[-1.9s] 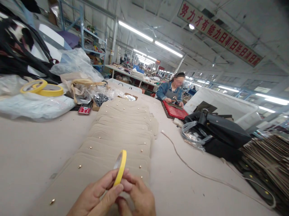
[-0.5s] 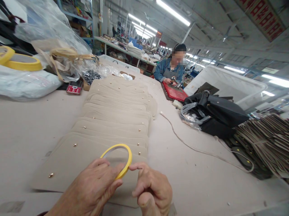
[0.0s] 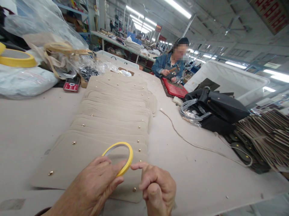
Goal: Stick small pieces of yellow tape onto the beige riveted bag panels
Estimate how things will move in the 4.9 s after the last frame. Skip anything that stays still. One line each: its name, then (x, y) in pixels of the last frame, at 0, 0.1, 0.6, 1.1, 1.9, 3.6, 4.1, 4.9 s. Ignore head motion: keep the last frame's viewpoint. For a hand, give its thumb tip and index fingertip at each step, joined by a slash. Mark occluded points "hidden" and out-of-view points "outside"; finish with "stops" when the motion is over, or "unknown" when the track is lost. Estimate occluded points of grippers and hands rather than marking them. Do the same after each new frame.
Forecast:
yellow tape roll: (117, 160) (117, 159) (118, 160) (117, 159) (115, 157) (117, 160) (120, 161) (124, 161)
right hand: (154, 191)/(138, 196) (152, 187)/(138, 194) (158, 187)/(139, 197) (149, 174)/(138, 180) (137, 170)/(137, 157) (132, 174)/(125, 177) unknown

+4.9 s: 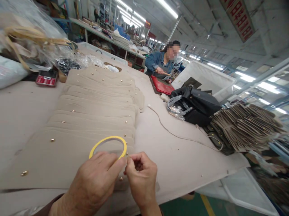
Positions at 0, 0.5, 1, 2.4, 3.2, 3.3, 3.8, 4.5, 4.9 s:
yellow tape roll: (108, 152) (101, 159) (100, 159) (94, 160) (90, 173) (89, 173) (101, 158) stops
small yellow tape piece: (128, 157) (126, 180) (121, 181) stops
left hand: (119, 167)/(126, 169) (104, 171)/(112, 173) (103, 172)/(111, 175) (101, 171)/(112, 170) (100, 184)/(108, 182) (101, 182)/(106, 187) (105, 171)/(112, 173) stops
right hand: (130, 156)/(129, 160) (123, 178)/(125, 187) (123, 181)/(120, 190) (124, 181)/(121, 185) (115, 180)/(106, 190) (115, 180)/(107, 189) (129, 158)/(127, 162) (129, 157)/(129, 152) (128, 159)/(124, 161)

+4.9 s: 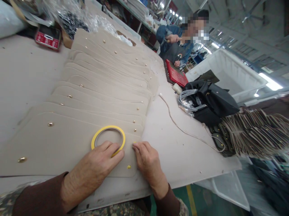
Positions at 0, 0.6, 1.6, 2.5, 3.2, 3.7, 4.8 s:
yellow tape roll: (108, 141) (109, 142) (98, 152) (103, 135) (103, 133) (95, 142) (96, 149)
beige riveted bag panel: (79, 146) (80, 149) (59, 168) stops
beige riveted bag panel: (89, 119) (89, 119) (89, 119) (89, 119) (82, 124) (80, 128) (80, 128)
small yellow tape piece: (133, 145) (134, 142) hidden (124, 166) stops
left hand: (113, 153)/(120, 158) (114, 155)/(122, 156) (108, 160)/(113, 167) (108, 146)/(115, 150) (106, 146)/(112, 151) (106, 155)/(118, 141) (113, 158)/(115, 165)
right hand: (136, 146)/(131, 147) (135, 142)/(133, 144) (124, 160)/(118, 165) (134, 134)/(130, 137) (134, 133)/(131, 135) (131, 140)/(126, 137) (129, 152)/(122, 154)

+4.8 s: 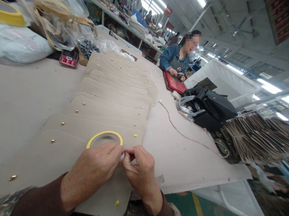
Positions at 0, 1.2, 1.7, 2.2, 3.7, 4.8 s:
yellow tape roll: (105, 146) hidden (104, 142) (106, 144) (105, 144) (115, 142)
small yellow tape piece: (124, 151) hidden (139, 152) (132, 156) (131, 157) hidden

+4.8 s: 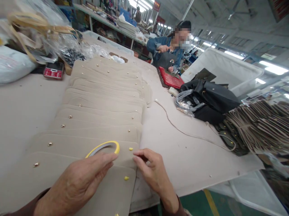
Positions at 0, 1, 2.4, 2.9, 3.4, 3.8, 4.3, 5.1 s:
yellow tape roll: (103, 155) hidden (105, 142) (105, 150) (106, 151) (105, 151) (105, 150) (103, 155)
beige riveted bag panel: (86, 150) (86, 150) (72, 158) (64, 165) stops
small yellow tape piece: hidden (120, 157) (134, 140) (128, 160) (128, 162) (129, 161) (128, 160) hidden
right hand: (135, 159)/(130, 158) (126, 157)/(120, 162) (135, 136)/(137, 136) (125, 160)/(130, 163) (130, 161)/(127, 166) (135, 159)/(134, 159) (133, 161)/(128, 165) (121, 165)/(114, 163)

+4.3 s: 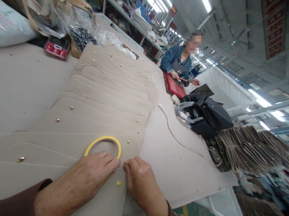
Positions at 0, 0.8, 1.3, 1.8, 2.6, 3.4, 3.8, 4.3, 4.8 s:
yellow tape roll: (103, 152) (107, 161) (102, 158) (102, 154) (102, 150) (103, 153) (106, 160) (105, 159) (106, 149)
beige riveted bag panel: (78, 141) (78, 141) (78, 141) (78, 141) (78, 141) (73, 151) (68, 154) stops
small yellow tape piece: hidden hidden (120, 171) (133, 154) (129, 152) (126, 171) hidden hidden hidden
small yellow tape piece: hidden hidden hidden hidden hidden hidden hidden (126, 167) (136, 158)
left hand: (105, 167)/(113, 174) (114, 178)/(128, 157) (111, 172)/(113, 179) unknown
right hand: (129, 167)/(125, 172) (125, 175)/(117, 173) (128, 173)/(120, 178) (132, 153)/(131, 155) (134, 152)/(132, 153) (130, 164)/(126, 170) (126, 170)/(118, 175) (127, 170)/(123, 174) (135, 157)/(135, 160)

